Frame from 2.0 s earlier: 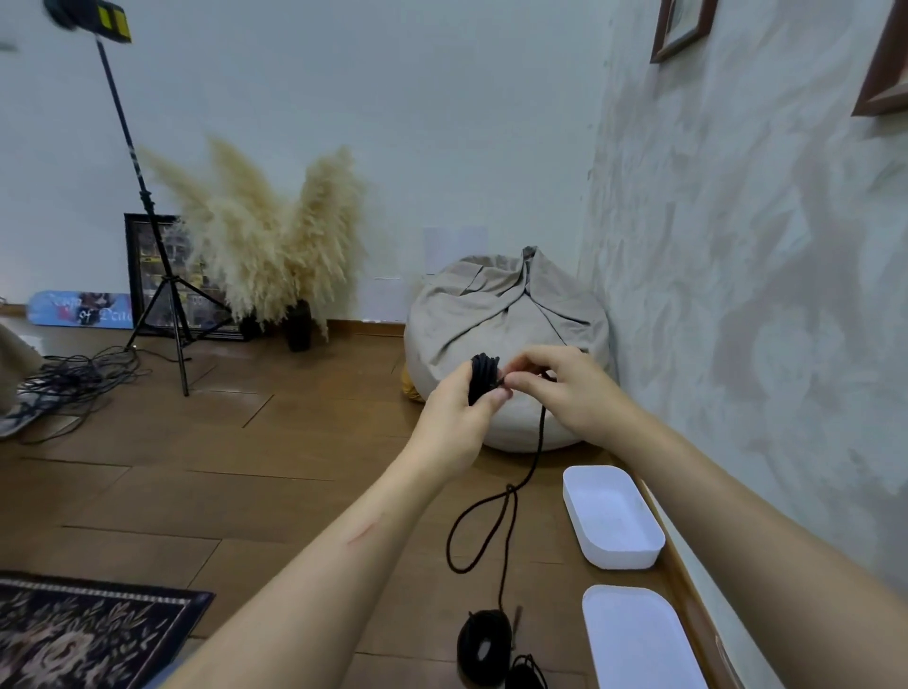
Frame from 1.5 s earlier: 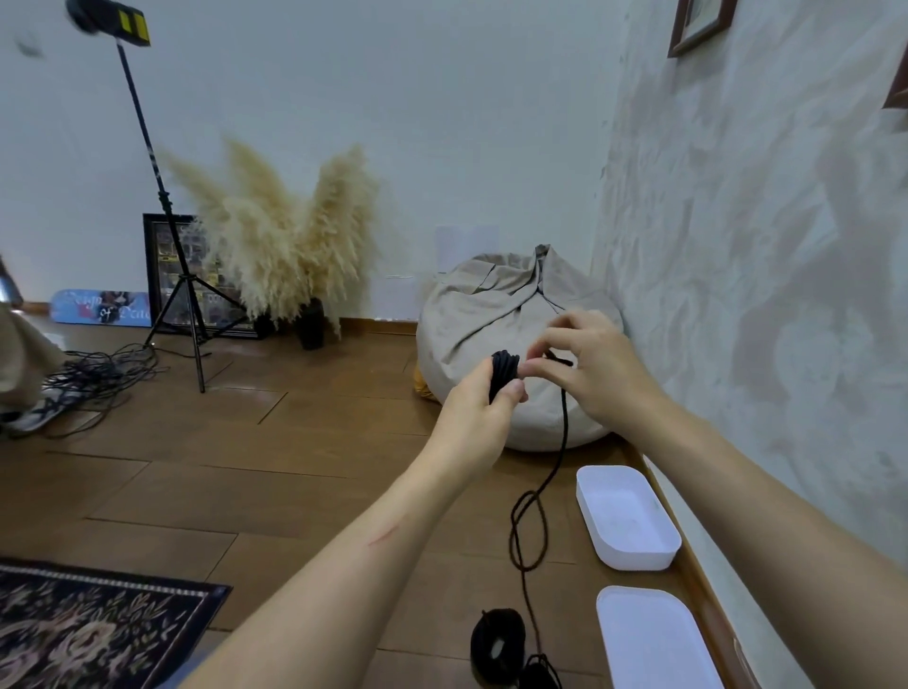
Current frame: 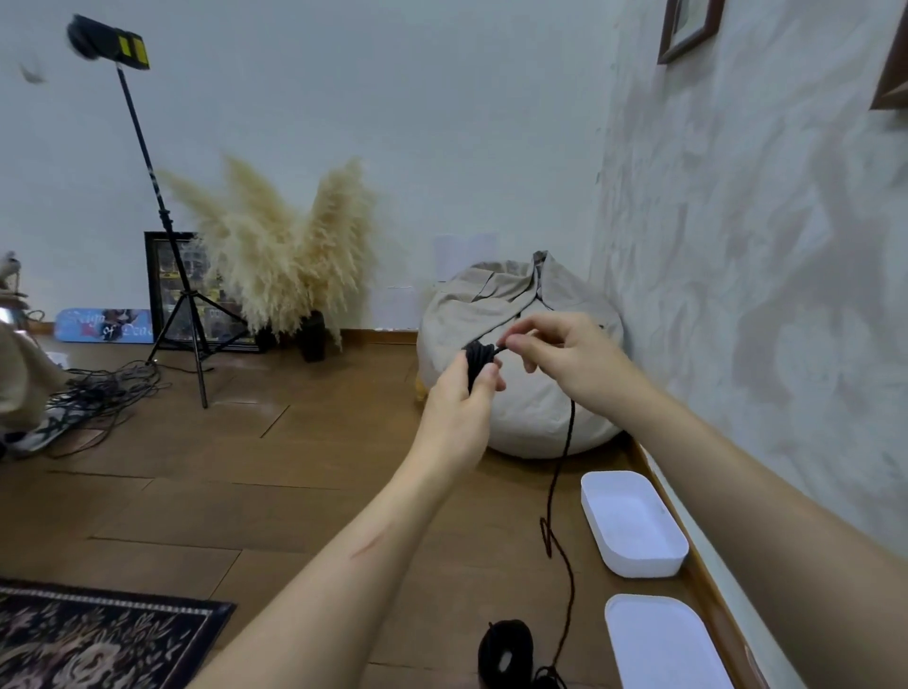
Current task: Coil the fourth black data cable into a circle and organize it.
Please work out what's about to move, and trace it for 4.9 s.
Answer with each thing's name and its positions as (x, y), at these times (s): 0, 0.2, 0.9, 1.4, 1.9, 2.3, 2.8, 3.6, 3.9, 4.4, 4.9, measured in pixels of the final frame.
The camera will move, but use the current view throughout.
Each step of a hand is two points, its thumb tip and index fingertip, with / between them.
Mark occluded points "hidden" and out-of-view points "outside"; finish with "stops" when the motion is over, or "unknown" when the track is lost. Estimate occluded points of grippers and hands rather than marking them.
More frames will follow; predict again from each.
black data cable: (480, 359) (493, 360) (498, 356) (525, 364) (521, 360) (466, 341) (502, 364) (506, 365) (506, 361) (521, 367) (480, 337)
left hand: (488, 360)/(500, 362) (499, 360)/(512, 368) (509, 358)/(524, 364) (540, 376)/(552, 374) (527, 368)/(544, 372) (484, 349)/(489, 347) (507, 368)/(526, 386) (510, 369)/(526, 383) (508, 360)/(528, 375) (536, 371)/(547, 386) (493, 345)/(504, 336)
right hand: (506, 340)/(498, 347) (514, 352)/(507, 354) (518, 338)/(511, 339) (538, 336)/(526, 340) (539, 340)/(527, 348) (480, 407)/(476, 425) (514, 361)/(521, 393) (528, 352)/(521, 362) (527, 348)/(521, 357) (532, 345)/(530, 345) (488, 398)/(479, 416)

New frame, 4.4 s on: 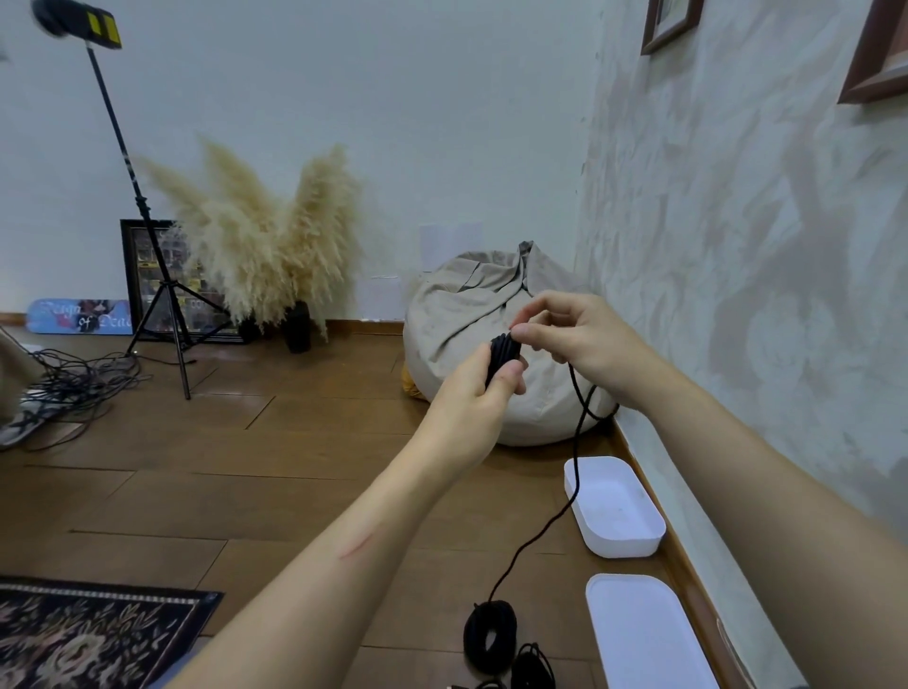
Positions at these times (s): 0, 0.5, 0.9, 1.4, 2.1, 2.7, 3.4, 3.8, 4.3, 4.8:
black data cable: (502, 352) (463, 323) (451, 354) (483, 376) (459, 365) (490, 367) (508, 345) (431, 341) (482, 360) (490, 368)
left hand: (517, 356)/(528, 370) (475, 331)/(486, 322) (460, 366)/(459, 372) (492, 386)/(479, 403) (466, 368)/(472, 382) (500, 368)/(506, 386) (515, 354)/(532, 357) (445, 349)/(442, 358) (488, 361)/(505, 379) (492, 374)/(507, 386)
right hand: (513, 331)/(511, 331) (471, 383)/(462, 400) (486, 396)/(486, 412) (497, 383)/(502, 396) (503, 356)/(499, 356) (505, 334)/(496, 348) (515, 352)/(499, 357) (471, 386)/(460, 408) (496, 363)/(502, 384) (519, 352)/(505, 366)

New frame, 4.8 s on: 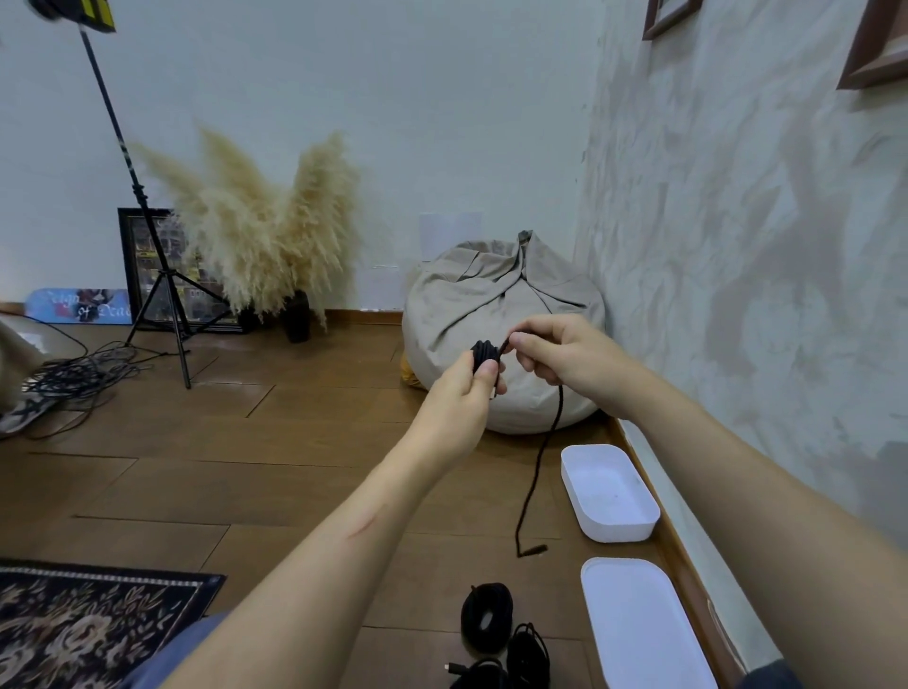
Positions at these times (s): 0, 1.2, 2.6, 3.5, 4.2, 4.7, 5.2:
black data cable: (485, 354) (491, 358) (502, 348) (431, 350) (466, 368) (491, 366) (481, 336)
left hand: (488, 359)/(503, 371) (502, 357)/(513, 364) (510, 350)/(526, 356) (449, 359)/(440, 377) (479, 372)/(485, 381) (508, 366)/(513, 382) (496, 347)/(506, 340)
right hand: (514, 337)/(501, 351) (516, 335)/(495, 338) (513, 326)/(504, 328) (469, 392)/(468, 413) (495, 358)/(493, 363) (505, 342)/(515, 343) (493, 381)/(484, 397)

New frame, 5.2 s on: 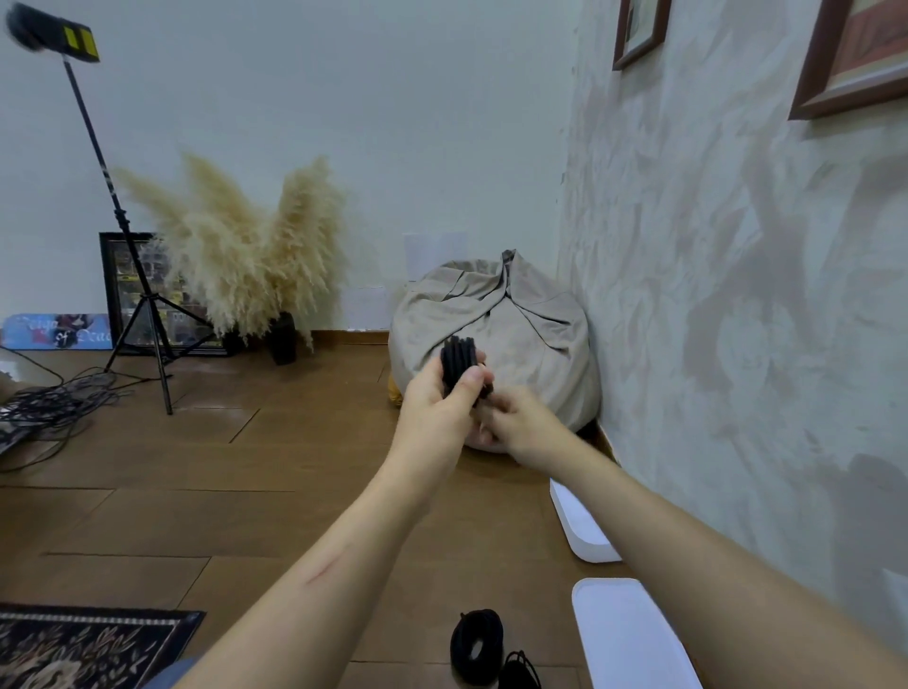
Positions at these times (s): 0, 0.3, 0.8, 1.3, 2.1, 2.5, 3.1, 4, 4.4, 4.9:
black data cable: (460, 361) (417, 363) (417, 377) (435, 382) (468, 384) (464, 384) (471, 384) (475, 407) stops
left hand: (474, 373)/(484, 365) (438, 372)/(427, 382) (435, 381)/(440, 378) (447, 382)/(455, 390) (486, 399)/(496, 379) (479, 387)/(488, 399) (481, 382)/(491, 398) (487, 399)/(492, 388) (475, 408)/(487, 407) (477, 398)/(471, 393)
right hand: (474, 405)/(464, 422) (441, 427)/(431, 440) (472, 366)/(466, 373) (487, 365)/(481, 326) (484, 361)/(458, 366) (477, 376)/(447, 355) (487, 378)/(461, 375) (491, 393)/(454, 376) (484, 395)/(460, 391) (488, 402)/(468, 397)

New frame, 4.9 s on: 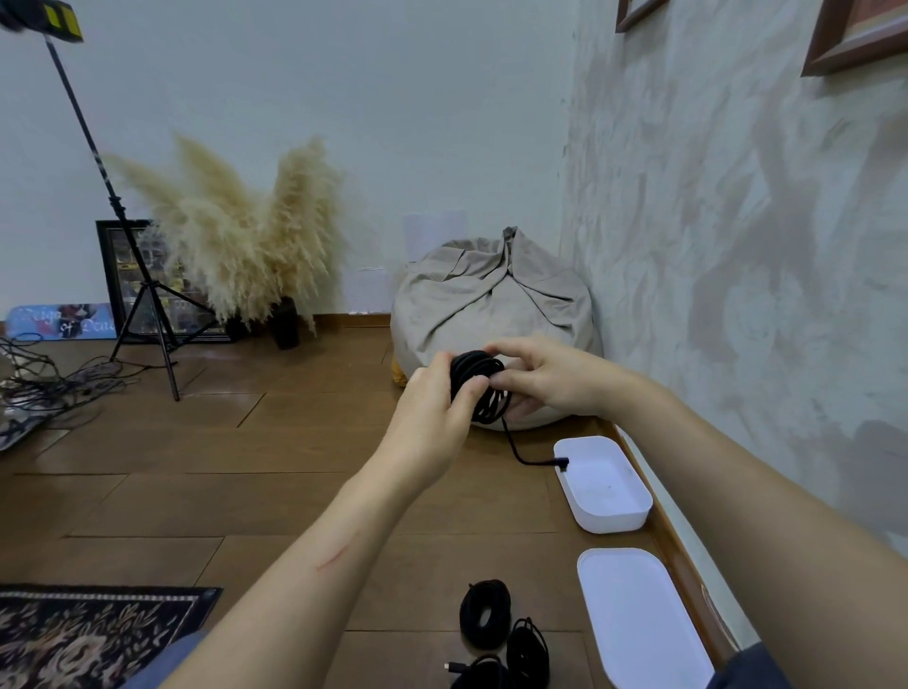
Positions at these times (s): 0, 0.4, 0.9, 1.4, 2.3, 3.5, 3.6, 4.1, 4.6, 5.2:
black data cable: (480, 384) (486, 389) (460, 393) (437, 433) (452, 453) (451, 431) (438, 431) (443, 438) (448, 431) (460, 432)
left hand: (479, 372)/(473, 368) (500, 389)/(492, 388) (467, 392)/(460, 407) (446, 439)/(430, 456) (464, 454)/(454, 469) (463, 431)/(458, 445) (447, 431)/(444, 446) (449, 440)/(437, 457) (462, 437)/(454, 453) (467, 436)/(452, 454)
right hand: (490, 376)/(470, 371) (493, 383)/(473, 379) (465, 392)/(465, 412) (479, 459)/(475, 467) (481, 453)/(479, 452) (470, 438)/(466, 440) (478, 428)/(478, 421) (464, 438)/(457, 444) (479, 423)/(476, 443) (473, 433)/(475, 433)

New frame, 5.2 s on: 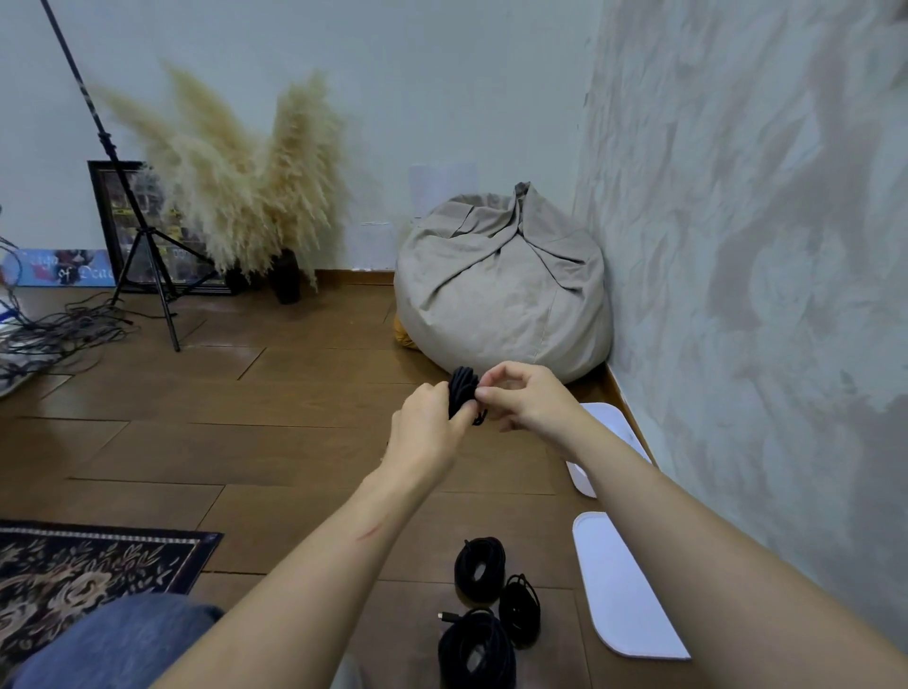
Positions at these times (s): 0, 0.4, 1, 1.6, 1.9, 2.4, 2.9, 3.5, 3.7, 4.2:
black data cable: (464, 391) (522, 442) (550, 476) (483, 432) (507, 458) (490, 466) (461, 443) (463, 434) (461, 419) (475, 416)
left hand: (471, 395)/(454, 413) (522, 456)/(512, 439) (532, 499)/(528, 476) (490, 441)/(481, 438) (504, 474)/(508, 454) (488, 470)/(497, 448) (461, 447)/(445, 443) (474, 440)/(461, 434) (472, 426)/(454, 418) (492, 436)/(478, 405)
right hand: (477, 392)/(480, 393) (498, 396)/(484, 408) (497, 418)/(476, 426) (526, 386)/(506, 361) (522, 415)/(467, 418) (515, 436)/(506, 435) (496, 417)/(497, 428) (480, 431)/(477, 433) (461, 401)/(469, 406) (473, 407)/(474, 390)

